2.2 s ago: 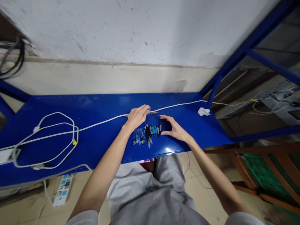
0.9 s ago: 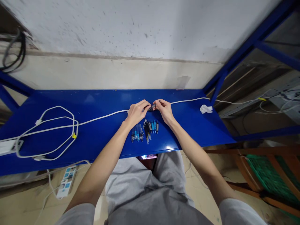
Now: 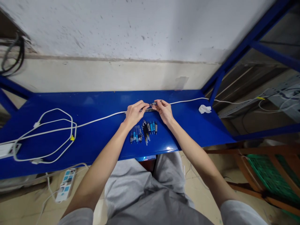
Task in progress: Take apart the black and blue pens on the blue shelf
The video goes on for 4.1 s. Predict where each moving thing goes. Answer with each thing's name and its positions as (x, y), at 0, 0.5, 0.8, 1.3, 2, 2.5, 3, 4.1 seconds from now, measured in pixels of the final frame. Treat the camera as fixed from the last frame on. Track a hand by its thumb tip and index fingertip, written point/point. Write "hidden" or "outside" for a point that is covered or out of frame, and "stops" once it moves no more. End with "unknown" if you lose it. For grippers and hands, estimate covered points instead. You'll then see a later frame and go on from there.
clear pen barrel with refill: (148, 106) (147, 106) (147, 106) hidden hidden (143, 102) (146, 104) (145, 103)
left hand: (149, 106)/(150, 106) (148, 106)/(149, 106) (148, 106)/(149, 106) (150, 108)/(150, 104) (152, 110)/(150, 93) (144, 102)/(142, 92) (146, 105)/(146, 105) (146, 104)/(145, 105)
right hand: (157, 100)/(156, 101) (156, 101)/(155, 101) (154, 101)/(154, 103) (149, 107)/(148, 106) (147, 105)/(143, 106) (148, 103)/(146, 102) (150, 101)/(151, 107) (151, 99)/(152, 107)

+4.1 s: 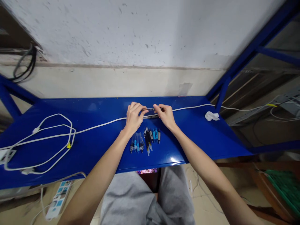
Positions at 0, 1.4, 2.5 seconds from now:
clear pen barrel with refill: (148, 109) (142, 116) (143, 119)
left hand: (149, 109)/(147, 111) (144, 117)/(143, 118) (132, 132)/(131, 133)
right hand: (154, 105)/(155, 113) (150, 116)/(152, 117) (153, 112)/(150, 113)

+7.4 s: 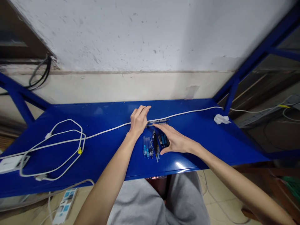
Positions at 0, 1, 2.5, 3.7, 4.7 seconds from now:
black ink refill: (156, 142) (163, 103) (158, 112) (155, 111) (151, 110)
left hand: (146, 111)/(152, 107) (150, 112)/(153, 107) (156, 114)/(157, 112) (151, 112)/(152, 113) (148, 111)/(150, 111)
right hand: (160, 157)/(153, 125) (157, 110)/(168, 93) (165, 109)/(161, 108) (164, 109)/(165, 103) (151, 142)/(150, 139)

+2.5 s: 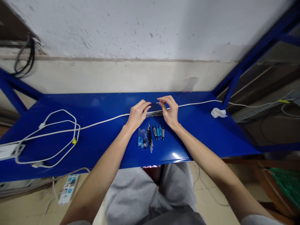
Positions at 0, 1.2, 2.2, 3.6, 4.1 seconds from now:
second clear pen barrel: (149, 105) (146, 104) (143, 103) (150, 108) (149, 107)
black ink refill: (154, 104) (150, 103) (147, 102) (153, 107) (152, 105)
left hand: (151, 106)/(153, 104) (146, 104)/(147, 105) (144, 103)/(146, 103) (151, 107)/(152, 108) (150, 106)/(151, 107)
right hand: (161, 101)/(157, 99) (160, 101)/(161, 95) (146, 134)/(146, 131) (157, 102)/(159, 102) (156, 104)/(157, 105)

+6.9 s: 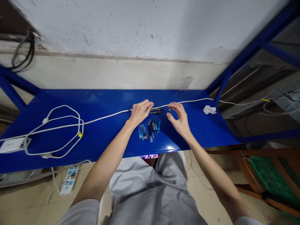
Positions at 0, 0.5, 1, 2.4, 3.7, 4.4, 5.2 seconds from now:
second black and grey pen grip: (169, 110) (156, 101) (156, 102) (154, 103) hidden (160, 103) (160, 103)
left hand: (153, 105)/(154, 105) (151, 104)/(152, 105) (151, 104)/(152, 104) (151, 106)/(154, 102) (148, 112)/(158, 96) (148, 104)/(152, 93) (149, 103)/(149, 103)
right hand: (168, 113)/(168, 107) (158, 96)/(157, 100) (160, 97)/(157, 100) (151, 106)/(152, 103) (152, 103)/(151, 105) (153, 103)/(153, 102) (154, 104)/(155, 101)

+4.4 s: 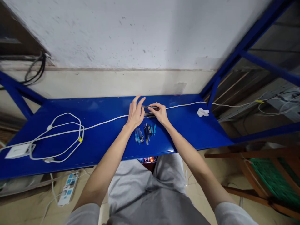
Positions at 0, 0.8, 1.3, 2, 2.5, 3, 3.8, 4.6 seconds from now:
second clear pen barrel: (146, 107) (146, 107) (145, 108) (148, 109) (148, 109) (144, 115) (143, 118) (141, 120)
second black and grey pen grip: (154, 108) (154, 108) (155, 108) hidden hidden (155, 114) (154, 118) (152, 118)
left hand: (144, 109)/(146, 99) (144, 108)/(144, 108) (145, 109)/(145, 110) (147, 109)/(145, 110) (147, 109)/(146, 110) (145, 115)/(145, 116) (142, 120)/(142, 120) (135, 130)/(134, 132)
right hand: (148, 108)/(148, 107) (149, 109)/(150, 106) (150, 107)/(150, 108) (153, 104)/(155, 114) (153, 103)/(157, 113) (151, 113)/(154, 118) (155, 118)/(153, 118) (148, 144)/(143, 120)

